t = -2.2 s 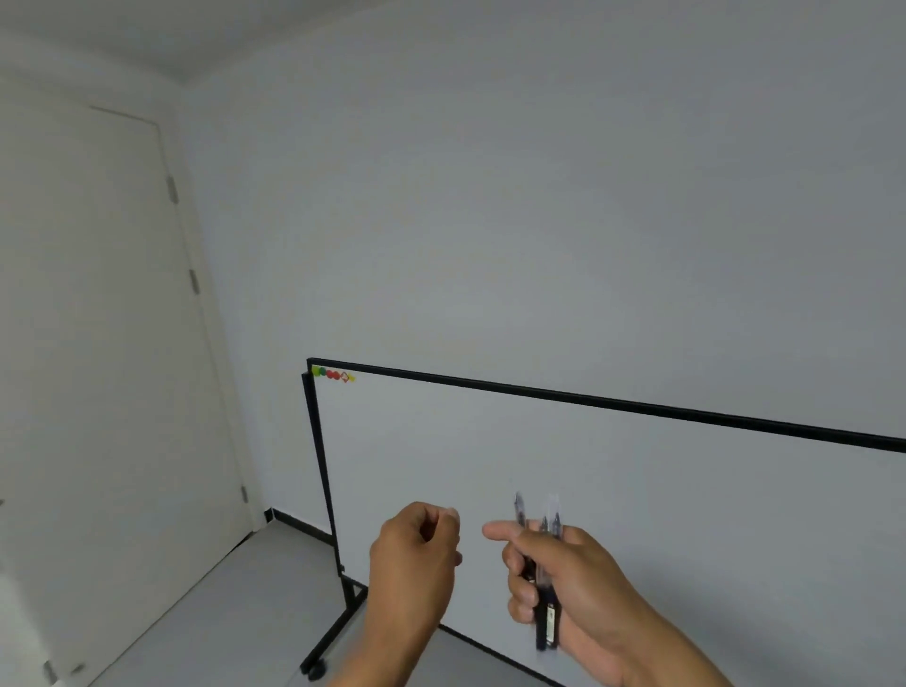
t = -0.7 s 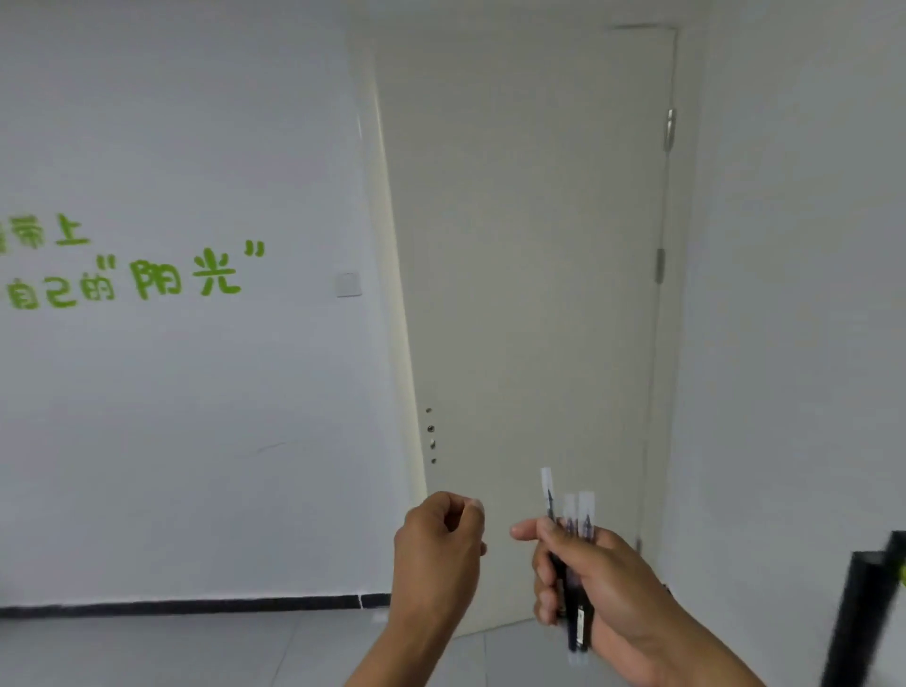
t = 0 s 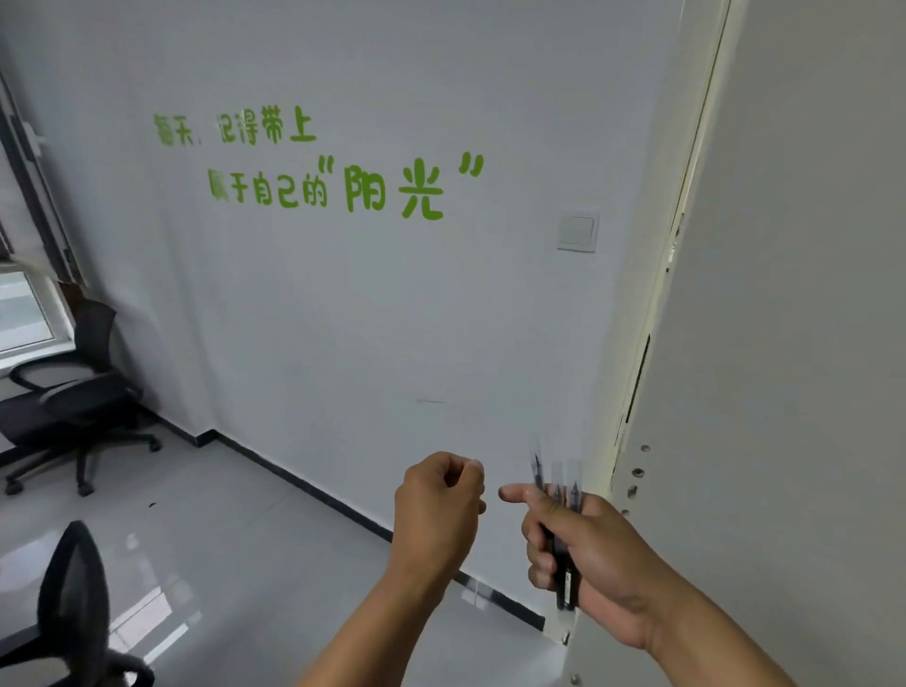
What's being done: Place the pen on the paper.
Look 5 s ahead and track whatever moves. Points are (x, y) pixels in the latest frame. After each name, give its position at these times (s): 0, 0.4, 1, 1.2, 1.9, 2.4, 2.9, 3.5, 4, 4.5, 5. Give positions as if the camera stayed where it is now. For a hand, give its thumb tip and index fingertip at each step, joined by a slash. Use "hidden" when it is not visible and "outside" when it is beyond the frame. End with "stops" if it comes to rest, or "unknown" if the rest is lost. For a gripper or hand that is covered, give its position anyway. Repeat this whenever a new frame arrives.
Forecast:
black pen with clear cap: (545, 510) (449, 398) (329, 325) (279, 319) (127, 302) (17, 322) outside outside outside outside outside
black pen with clear cap: (559, 538) (458, 406) (343, 329) (292, 323) (143, 307) (31, 333) outside outside outside outside outside
black pen with clear cap: (573, 538) (469, 405) (349, 326) (298, 320) (149, 304) (35, 329) outside outside outside outside outside
left hand: (470, 466)/(480, 486) (398, 373)/(408, 383) (289, 329)/(299, 337) (239, 332)/(250, 337) (83, 312)/(96, 317) outside outside outside outside outside outside
right hand: (526, 493)/(503, 500) (436, 380)/(421, 387) (320, 315)/(313, 330) (269, 311)/(263, 328) (118, 302)/(112, 314) (2, 328)/(6, 347) outside outside outside outside outside

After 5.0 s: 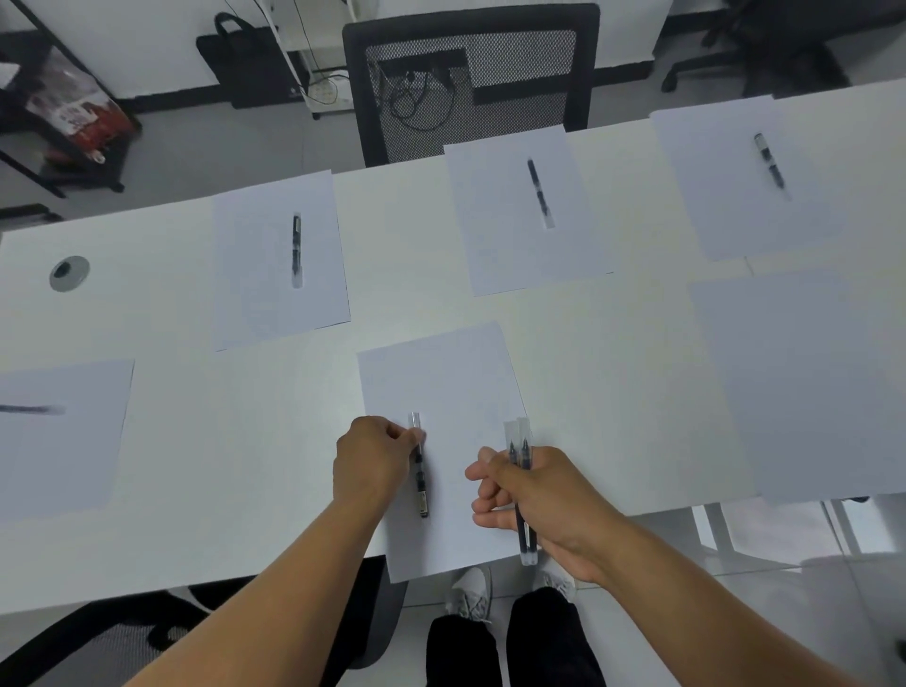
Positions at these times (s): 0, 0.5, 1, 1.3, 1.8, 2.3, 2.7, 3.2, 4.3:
black pen with clear cap: (518, 493) (512, 490) (570, 528) (749, 628) outside hidden hidden outside outside
black pen with clear cap: (529, 492) (525, 485) (574, 495) (705, 548) outside outside outside outside outside
left hand: (415, 433)/(412, 461) (392, 422)/(376, 444) (449, 373)/(438, 406) (564, 388)/(544, 429) outside outside outside outside outside
right hand: (480, 452)/(470, 479) (472, 441)/(461, 471) (514, 429)/(490, 464) (647, 463)/(603, 484) outside outside outside outside outside

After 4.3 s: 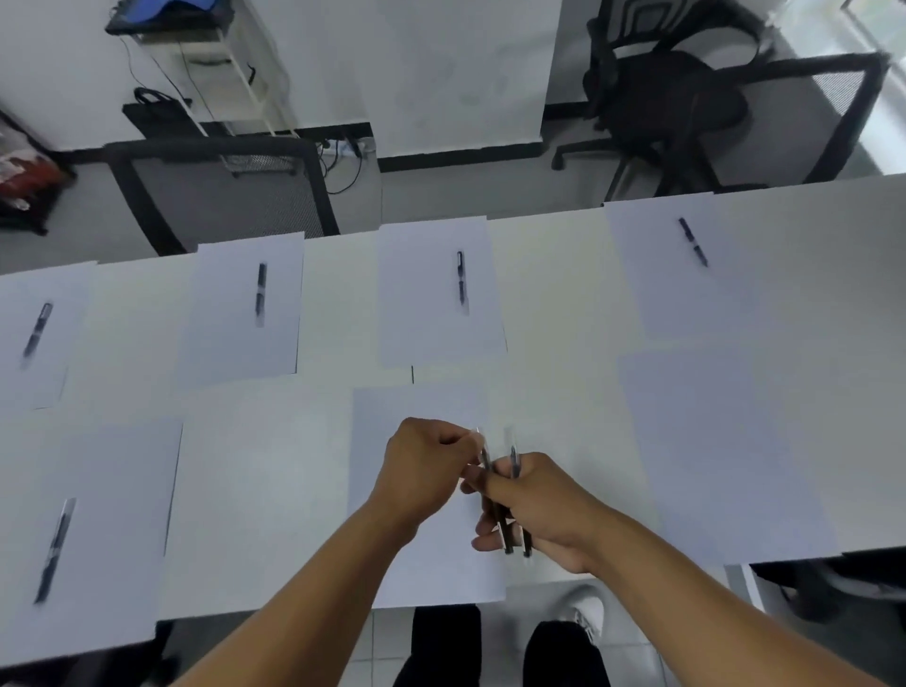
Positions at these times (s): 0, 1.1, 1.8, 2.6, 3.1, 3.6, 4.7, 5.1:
black pen with clear cap: (494, 496) (391, 502) (390, 518) stops
black pen with clear cap: (520, 497) (480, 518) (500, 505) (777, 532) (848, 507) (770, 493) (674, 460) (708, 458)
left hand: (469, 442)/(463, 475) (382, 463)/(378, 477) (414, 433)/(412, 459) (863, 486)/(869, 517) outside outside (701, 389)/(693, 417) (667, 401)/(667, 409)
right hand: (463, 471)/(465, 497) (432, 491)/(436, 516) (455, 492)/(448, 511) (876, 549)/(842, 578) outside (856, 479)/(835, 481) (744, 463)/(744, 471) (768, 466)/(769, 470)

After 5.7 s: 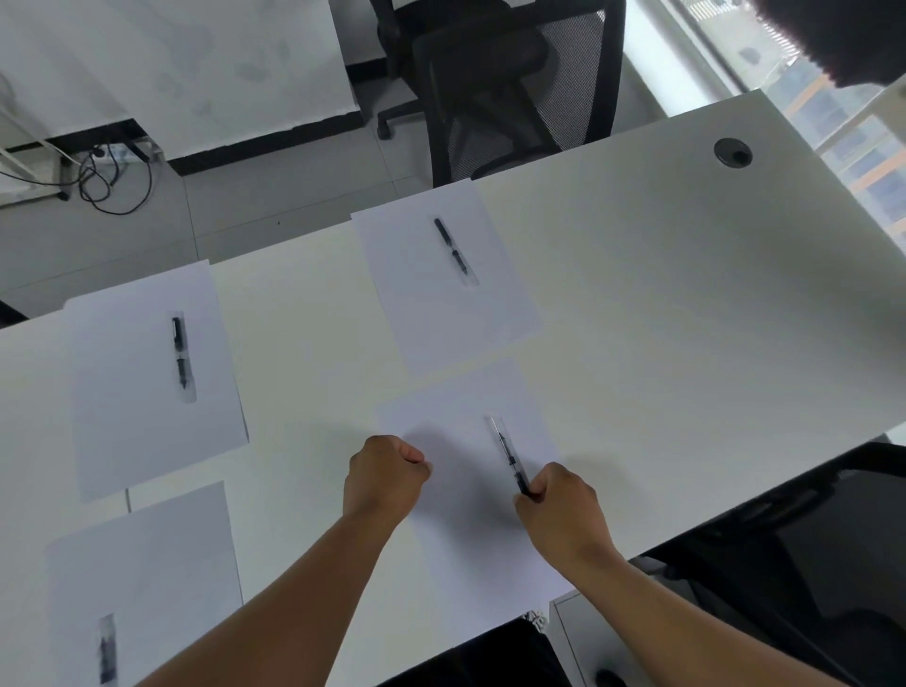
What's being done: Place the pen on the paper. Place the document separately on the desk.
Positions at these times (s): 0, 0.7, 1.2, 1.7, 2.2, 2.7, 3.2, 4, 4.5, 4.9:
black pen with clear cap: (517, 470) (508, 453) (508, 453) hidden hidden hidden hidden hidden hidden hidden
left hand: (424, 464)/(423, 464) (386, 505)/(390, 517) outside unknown
right hand: (527, 497)/(535, 502) (553, 511)/(555, 488) (452, 647)/(455, 599) unknown

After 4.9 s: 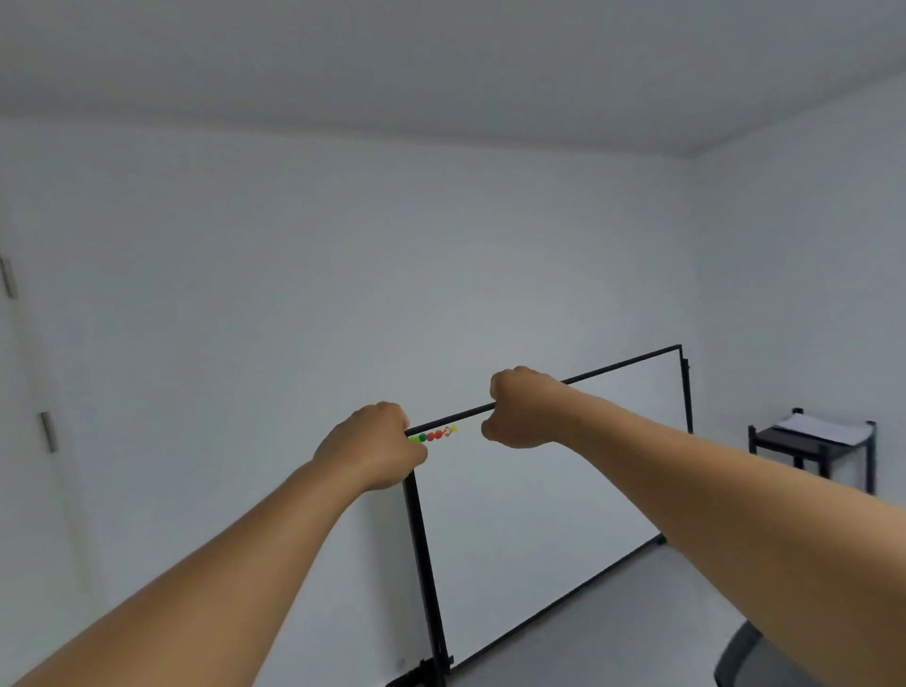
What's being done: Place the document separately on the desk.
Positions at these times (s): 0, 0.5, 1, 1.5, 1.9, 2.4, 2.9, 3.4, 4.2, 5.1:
left hand: (414, 451)/(402, 444) (447, 395)/(442, 381) (521, 365)/(519, 345) (579, 358)/(583, 340) (612, 348)/(616, 342) (665, 348)/(656, 350) (717, 348)/(708, 349) (747, 351)/(744, 353) (815, 360)/(809, 362) (802, 390)/(795, 392)
right hand: (497, 423)/(510, 416) (504, 386)/(506, 381) (568, 365)/(583, 352) (618, 357)/(634, 346) (643, 345)/(661, 339) (713, 347)/(715, 355) (756, 342)/(759, 346) (783, 342)/(787, 339) (853, 358)/(865, 353) (828, 385)/(836, 379)

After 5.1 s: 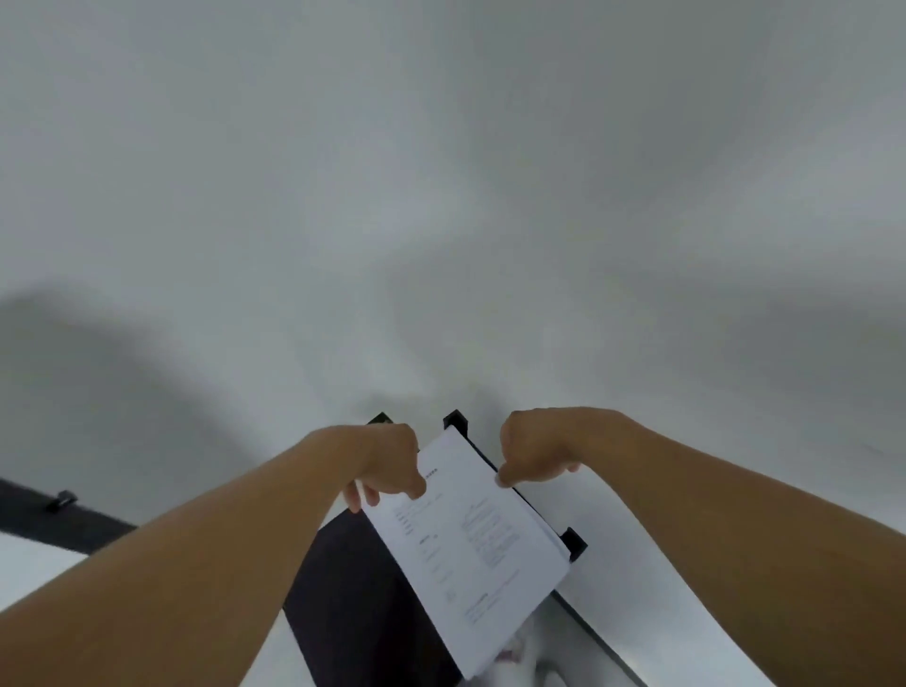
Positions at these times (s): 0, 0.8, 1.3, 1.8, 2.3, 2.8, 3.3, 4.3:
stack of printed documents: (464, 545) (472, 536) (476, 534) (481, 533) (448, 534) (246, 512) hidden hidden
left hand: (417, 485)/(406, 474) (418, 562)/(418, 556) (421, 556)/(415, 558) (429, 555)/(429, 547) (398, 568)/(399, 555) (130, 621)/(136, 565) unknown
right hand: (504, 474)/(537, 462) (515, 493)/(519, 486) (505, 494)/(509, 479) (516, 490)/(513, 482) (476, 488)/(477, 487) (324, 447)/(306, 446) unknown

